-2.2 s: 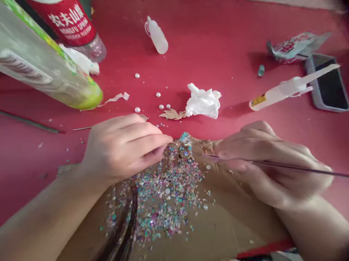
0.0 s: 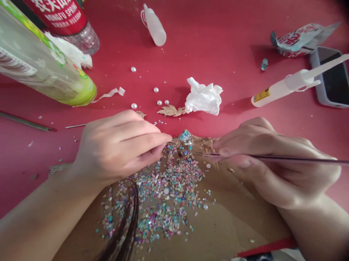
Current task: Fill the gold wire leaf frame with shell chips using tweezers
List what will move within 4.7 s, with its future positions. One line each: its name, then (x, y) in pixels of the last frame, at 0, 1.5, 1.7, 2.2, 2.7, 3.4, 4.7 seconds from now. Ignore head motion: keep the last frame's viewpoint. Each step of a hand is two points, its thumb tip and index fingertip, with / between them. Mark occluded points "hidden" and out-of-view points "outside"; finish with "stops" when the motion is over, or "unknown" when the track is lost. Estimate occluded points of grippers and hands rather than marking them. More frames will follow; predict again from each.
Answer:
purple metal tweezers: (267, 157) (258, 170) (255, 180) (259, 184) (253, 184) (271, 182) (283, 183)
gold wire leaf frame with shell chips: (184, 143) (183, 138) (184, 138) (184, 139) (184, 139) (185, 141) (189, 152)
left hand: (164, 140)/(169, 139) (162, 135)/(169, 138) (163, 135)/(168, 138) (163, 136)/(169, 138) (163, 137)/(169, 138) (165, 138)/(169, 139) (170, 148)/(178, 150)
right hand: (225, 155)/(225, 164) (208, 168)/(210, 174) (201, 173)/(203, 176) (206, 180)/(208, 186) (205, 182)/(205, 187) (211, 182)/(212, 189) (219, 174)/(225, 187)

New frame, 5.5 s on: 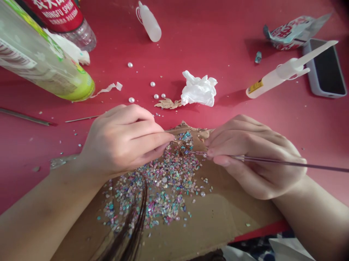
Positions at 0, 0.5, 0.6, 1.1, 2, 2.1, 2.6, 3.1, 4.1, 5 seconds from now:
purple metal tweezers: (264, 160) (260, 163) (260, 162) (257, 159) (260, 166) (261, 166) (267, 161) (278, 149) (271, 143) (289, 123)
left hand: (167, 140)/(172, 141) (166, 141)/(172, 139) (166, 140)/(172, 140) (164, 140)/(172, 140) (165, 140)/(171, 140) (165, 141)/(173, 139) (168, 140)/(172, 138) (168, 138)/(170, 138) (167, 138)/(170, 140) (163, 133)/(170, 136)
right hand: (213, 156)/(218, 168) (208, 158)/(215, 168) (209, 156)/(216, 168) (209, 154)/(213, 165) (207, 161)/(212, 170) (207, 159)/(213, 167) (221, 150)/(228, 163) (217, 150)/(221, 160) (233, 146)/(234, 158) (219, 139)/(225, 138)

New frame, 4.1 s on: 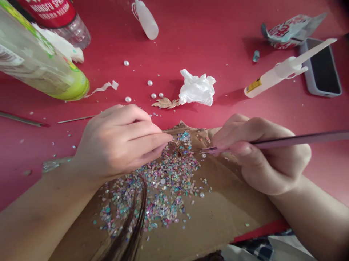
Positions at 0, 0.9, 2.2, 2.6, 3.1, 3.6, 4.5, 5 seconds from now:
purple metal tweezers: (273, 144) (291, 124) (243, 139) (246, 135) (269, 127) (257, 132) (264, 166) (263, 152)
gold wire leaf frame with shell chips: (183, 142) (180, 136) (179, 131) (180, 132) (181, 137) (182, 142) stops
left hand: (165, 139)/(168, 140) (160, 134)/(168, 136) (160, 130)/(164, 132) (159, 131)/(166, 135) (162, 136)/(168, 134) (165, 139)/(168, 138) stops
right hand: (233, 147)/(234, 160) (219, 140)/(225, 138) (202, 147)/(204, 156) (202, 145)/(204, 156) (210, 141)/(213, 150) (203, 144)/(204, 152) (207, 150)/(208, 157) (201, 149)/(207, 156)

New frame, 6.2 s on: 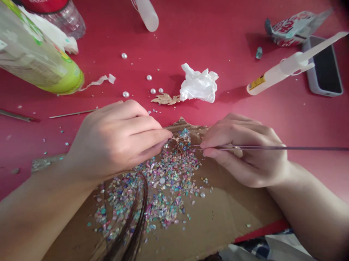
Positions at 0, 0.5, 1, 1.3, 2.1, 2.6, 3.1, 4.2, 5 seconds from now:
purple metal tweezers: (267, 148) (265, 152) (265, 154) (265, 156) (264, 161) (264, 161) (264, 161) (268, 157) (265, 154)

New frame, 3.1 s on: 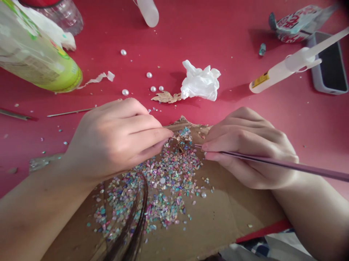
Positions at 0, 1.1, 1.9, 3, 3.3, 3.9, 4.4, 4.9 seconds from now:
purple metal tweezers: (268, 161) (272, 157) (269, 154) (269, 158) (270, 154) (269, 160) (270, 158) (267, 156)

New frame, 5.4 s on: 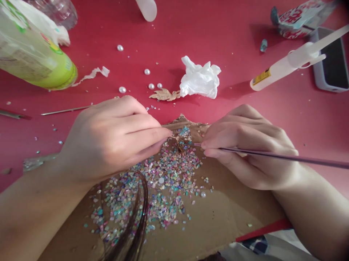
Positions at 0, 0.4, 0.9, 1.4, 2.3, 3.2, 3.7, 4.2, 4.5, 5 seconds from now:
purple metal tweezers: (268, 154) (270, 146) (267, 159) (267, 151) (265, 152) (265, 157) (277, 143) (310, 117) (322, 105) (257, 99)
gold wire leaf frame with shell chips: (183, 138) (183, 138) (182, 138) (182, 138) (182, 139) (182, 138) (181, 138) (181, 138) (182, 135) (182, 129)
left hand: (159, 136)/(168, 135) (156, 134)/(167, 135) (158, 134)/(170, 136) (157, 134)/(168, 134) (161, 137)/(170, 135) (161, 137)/(172, 137) (163, 137)/(168, 135) (162, 133)/(175, 139) (160, 132)/(169, 134) (159, 125)/(166, 128)
right hand: (205, 148)/(209, 157) (208, 147)/(213, 156) (201, 151)/(205, 159) (204, 150)/(207, 159) (203, 148)/(208, 157) (201, 150)/(206, 160) (207, 147)/(210, 156) (231, 128)/(235, 141) (237, 116)/(240, 130) (230, 101)/(225, 103)

